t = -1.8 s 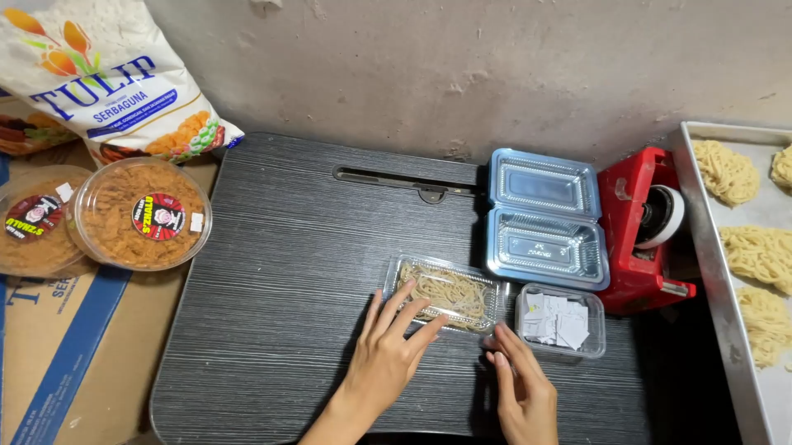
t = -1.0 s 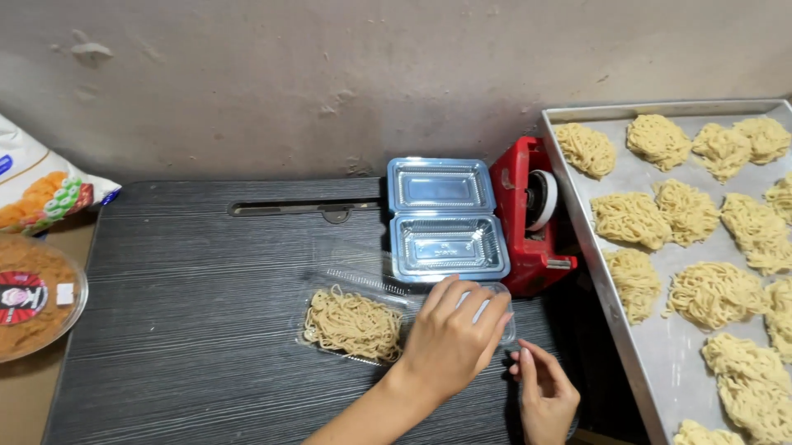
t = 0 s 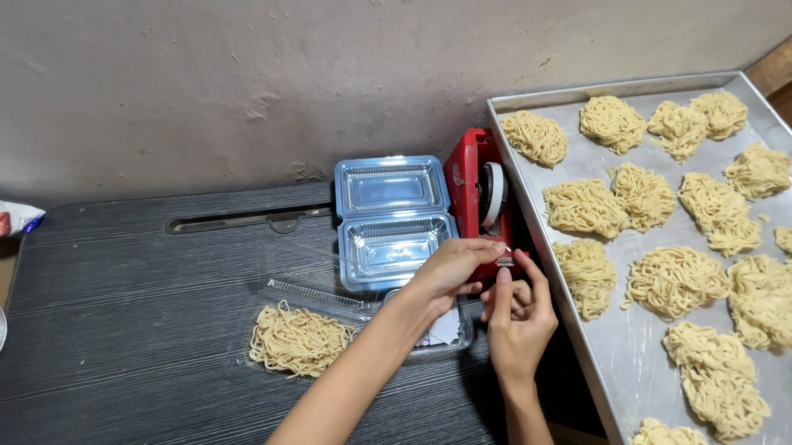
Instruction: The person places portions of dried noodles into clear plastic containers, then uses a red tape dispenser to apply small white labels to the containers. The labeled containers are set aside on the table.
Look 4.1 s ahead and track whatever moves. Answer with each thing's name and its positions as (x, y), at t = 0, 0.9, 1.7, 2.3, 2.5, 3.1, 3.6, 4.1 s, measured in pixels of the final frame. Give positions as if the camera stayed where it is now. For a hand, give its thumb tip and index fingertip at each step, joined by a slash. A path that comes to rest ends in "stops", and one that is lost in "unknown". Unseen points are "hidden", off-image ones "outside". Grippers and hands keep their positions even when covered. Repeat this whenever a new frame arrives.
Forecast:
clear plastic container of noodles: (303, 339) (303, 339) (303, 339) (303, 339) (303, 339) (284, 356) (267, 364) (273, 360)
left hand: (505, 247)/(511, 250) (499, 250)/(497, 255) (499, 254)/(501, 254) (441, 262)/(435, 248) (355, 312)/(337, 288) (318, 395)/(311, 357) (298, 374)/(302, 361) (300, 370)/(301, 356)
right hand: (503, 274)/(517, 251) (504, 272)/(500, 276) (506, 270)/(501, 275) (535, 344)/(515, 336) (516, 375)/(495, 368) (380, 397)/(367, 386) (330, 382)/(322, 360) (319, 389)/(310, 365)

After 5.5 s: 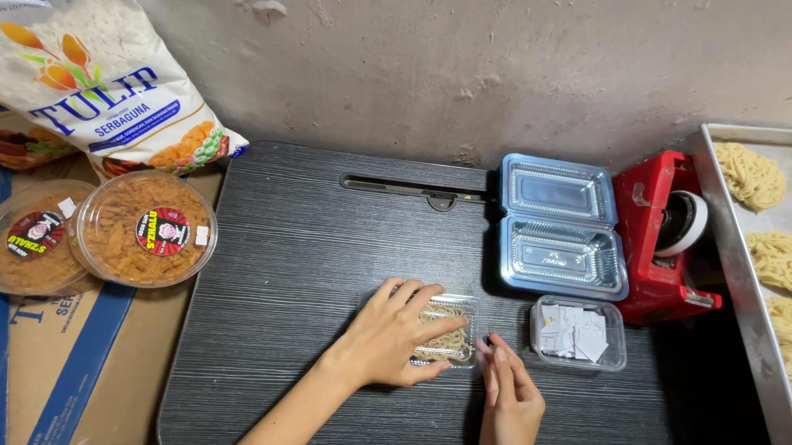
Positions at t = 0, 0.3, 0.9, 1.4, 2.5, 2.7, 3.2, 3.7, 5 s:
clear plastic container of noodles: (423, 328) (424, 330) (423, 331) (422, 331) (427, 332) (426, 332) (438, 346) (456, 353) (456, 333)
left hand: (450, 365)/(464, 321) (449, 367)/(464, 322) (450, 369)/(464, 324) (450, 370)/(464, 325) (449, 369)/(463, 324) (450, 371)/(464, 326) (468, 356)/(454, 298) (517, 351)/(481, 295) (720, 272)/(708, 280)
right hand: (499, 354)/(485, 349) (495, 343)/(487, 340) (493, 343)/(488, 347) (487, 343)/(488, 342) (490, 337)/(482, 337) (486, 333)/(474, 341) (486, 383)/(495, 359) (611, 378)/(617, 369) (719, 297)/(704, 294)

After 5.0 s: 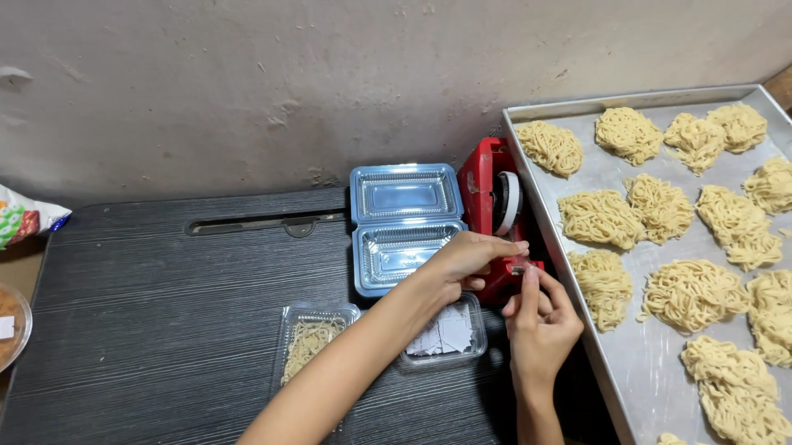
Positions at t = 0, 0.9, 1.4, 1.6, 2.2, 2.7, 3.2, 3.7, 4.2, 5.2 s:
clear plastic container of noodles: (312, 358) (312, 358) (312, 358) (312, 358) (312, 358) (312, 358) (312, 358) (312, 358) (308, 387) (318, 383)
left hand: (530, 246)/(528, 254) (524, 263)/(520, 267) (522, 262)/(518, 274) (523, 262)/(515, 269) (523, 264)/(514, 270) (520, 263)/(519, 269) (494, 273)/(489, 275) (351, 377)/(351, 375) (310, 393)/(309, 399) (323, 423)/(333, 376)
right hand: (530, 270)/(524, 269) (523, 280)/(506, 290) (518, 278)/(509, 288) (518, 278)/(511, 289) (516, 281)/(511, 292) (516, 280)/(513, 294) (513, 337)/(493, 329) (376, 386)/(362, 375) (351, 388)/(350, 371) (376, 380)/(374, 378)

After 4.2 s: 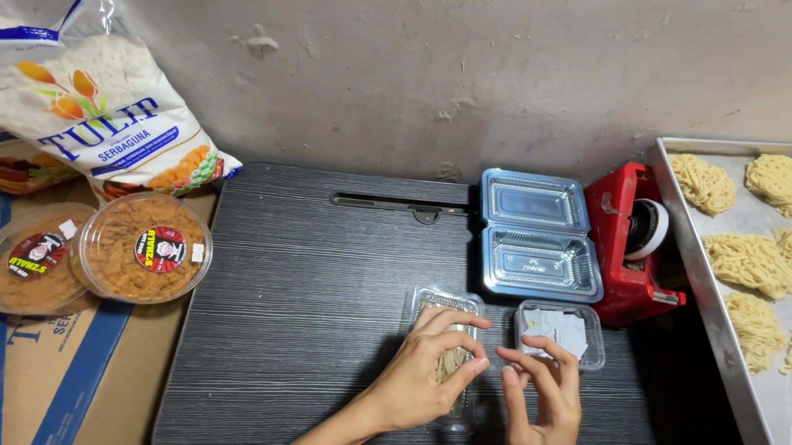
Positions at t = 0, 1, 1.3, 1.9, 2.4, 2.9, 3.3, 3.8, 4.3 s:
left hand: (485, 362)/(481, 367) (469, 393)/(476, 353) (471, 393)/(477, 351) (472, 395)/(478, 349) (468, 395)/(478, 351) (470, 383)/(469, 320) (463, 362)/(408, 336) (651, 277)/(629, 285) (663, 283)/(665, 288)
right hand: (507, 367)/(503, 352) (487, 368)/(483, 366) (486, 367)/(482, 366) (497, 371)/(501, 370) (482, 359)/(485, 360) (510, 378)/(508, 369) (601, 392)/(607, 393) (659, 305)/(688, 297) (654, 311)/(683, 300)

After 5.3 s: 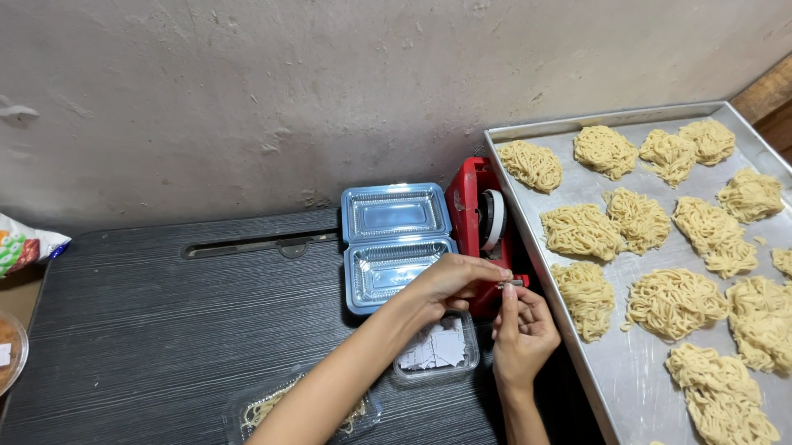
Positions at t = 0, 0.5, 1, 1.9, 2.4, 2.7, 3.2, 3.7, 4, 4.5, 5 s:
clear plastic container of noodles: (301, 414) (301, 414) (301, 414) (301, 414) (301, 414) (301, 414) (283, 425) (290, 415) (293, 418) stops
left hand: (510, 276)/(510, 280) (504, 274)/(506, 277) (507, 275)/(504, 286) (506, 277)/(501, 282) (432, 353)/(438, 344) (326, 385)/(324, 379) (290, 395)/(287, 393) (305, 437)/(312, 382) outside/(301, 431) (304, 442)/(301, 430) (304, 438)/(307, 427)
right hand: (511, 289)/(507, 292) (505, 296)/(502, 304) (508, 300)/(497, 293) (509, 294)/(506, 301) (468, 363)/(446, 348) (355, 396)/(342, 381) (332, 398)/(331, 374) (374, 407)/(373, 403) (379, 408)/(375, 407) (367, 388)/(361, 385) (361, 391)/(363, 385)

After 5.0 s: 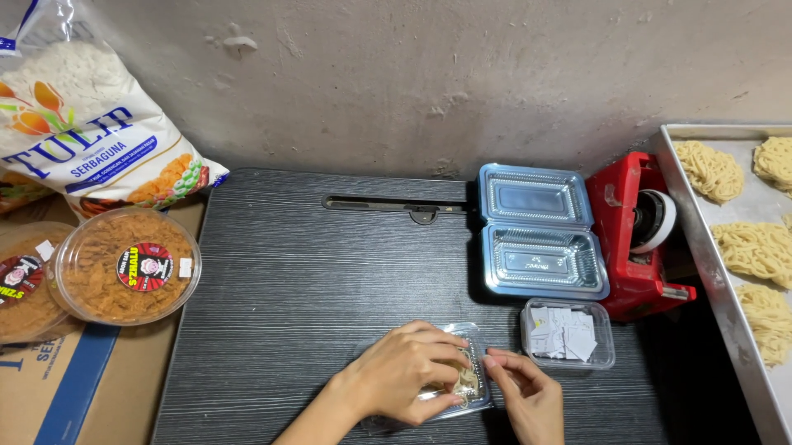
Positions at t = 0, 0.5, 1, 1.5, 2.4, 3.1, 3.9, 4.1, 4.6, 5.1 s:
clear plastic container of noodles: (427, 376) (428, 376) (427, 377) (426, 377) (429, 379) (427, 379) (436, 381) (461, 352) (449, 358) (449, 340)
left hand: (460, 400)/(455, 389) (462, 402)/(460, 389) (460, 402)/(457, 389) (460, 402)/(464, 389) (459, 403)/(463, 391) (458, 355)/(449, 322) (429, 309)/(426, 314) (433, 311)/(429, 287) (434, 310)/(417, 336) (420, 296)/(417, 291)
right hand: (487, 365)/(486, 359) (508, 363)/(505, 359) (487, 355)/(478, 365) (507, 365)/(494, 359) (501, 358)/(482, 368) (488, 366)/(484, 375) unknown

